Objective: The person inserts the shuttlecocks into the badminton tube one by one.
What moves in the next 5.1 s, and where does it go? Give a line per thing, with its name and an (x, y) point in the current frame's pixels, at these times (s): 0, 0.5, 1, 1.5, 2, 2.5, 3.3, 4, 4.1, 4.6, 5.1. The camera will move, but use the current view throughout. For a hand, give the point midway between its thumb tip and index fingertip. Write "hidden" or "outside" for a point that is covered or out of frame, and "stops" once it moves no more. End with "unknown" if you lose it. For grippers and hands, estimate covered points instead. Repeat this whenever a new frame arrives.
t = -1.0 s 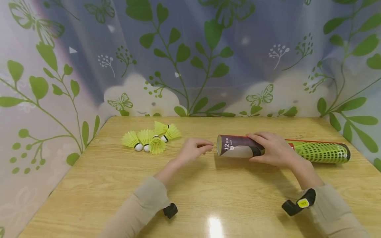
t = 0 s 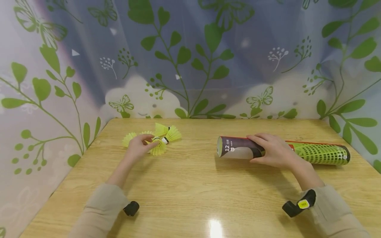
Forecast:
yellow shuttlecock: (158, 147) (159, 147) (158, 147) (159, 145) (169, 145) (173, 145) (209, 148) (218, 148) stops
left hand: (158, 139) (158, 141) (153, 141) (153, 139) (162, 140) (165, 140) (200, 142) (212, 144) (213, 143) (214, 143) (218, 142)

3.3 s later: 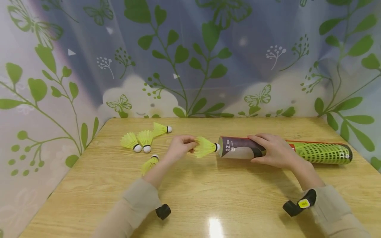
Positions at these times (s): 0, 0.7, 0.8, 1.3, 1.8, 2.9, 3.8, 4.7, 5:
yellow shuttlecock: (207, 147) (216, 148) (216, 148) (217, 147) (218, 147) (220, 147) hidden hidden hidden
left hand: (198, 141) (210, 143) (211, 143) (212, 142) (216, 141) (218, 140) (212, 143) (160, 153) (156, 160)

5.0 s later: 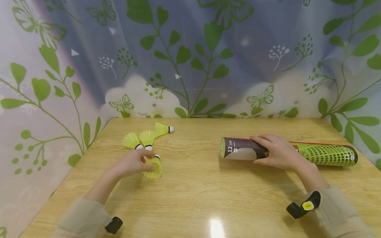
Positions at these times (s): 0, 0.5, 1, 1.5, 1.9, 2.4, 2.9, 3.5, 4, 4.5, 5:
yellow shuttlecock: (154, 167) (152, 163) (158, 159) (175, 156) (193, 150) (206, 148) (214, 148) (216, 148) stops
left hand: (158, 160) (152, 153) (156, 149) (173, 146) (188, 142) (200, 140) (211, 141) (212, 140) (214, 141) (216, 142) (218, 143)

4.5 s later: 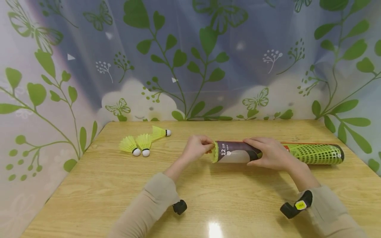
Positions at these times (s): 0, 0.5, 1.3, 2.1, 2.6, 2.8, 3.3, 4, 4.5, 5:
yellow shuttlecock: (130, 145) (130, 145) (130, 145) (130, 145) (130, 145) (130, 145) (130, 145) (132, 147) (126, 146) (142, 143)
left hand: (213, 144) (215, 146) (214, 143) (174, 149) (146, 143) (137, 143) (124, 141) (126, 146) (120, 145) (135, 142)

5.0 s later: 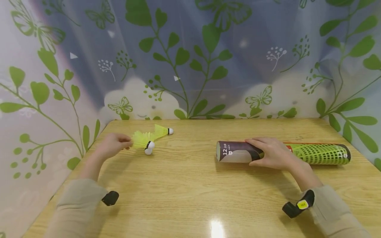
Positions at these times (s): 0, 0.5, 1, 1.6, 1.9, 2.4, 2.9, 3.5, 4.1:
yellow shuttlecock: (142, 141) (163, 140) (184, 144) (205, 146) (211, 147) (215, 149) (216, 149) (217, 148) hidden
left hand: (136, 141) (156, 140) (176, 143) (195, 147) (202, 148) (210, 153) (214, 152) (217, 154) (218, 154)

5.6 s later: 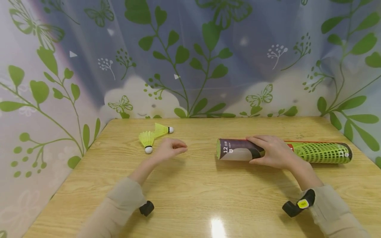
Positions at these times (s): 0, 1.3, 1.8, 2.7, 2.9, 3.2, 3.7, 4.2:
yellow shuttlecock: (147, 141) (147, 141) (148, 142) (151, 144) (156, 144) (162, 145) (173, 144) (189, 143)
left hand: (187, 147) (143, 131) (145, 134) (146, 142) (150, 141) (156, 142) (166, 143) (180, 142)

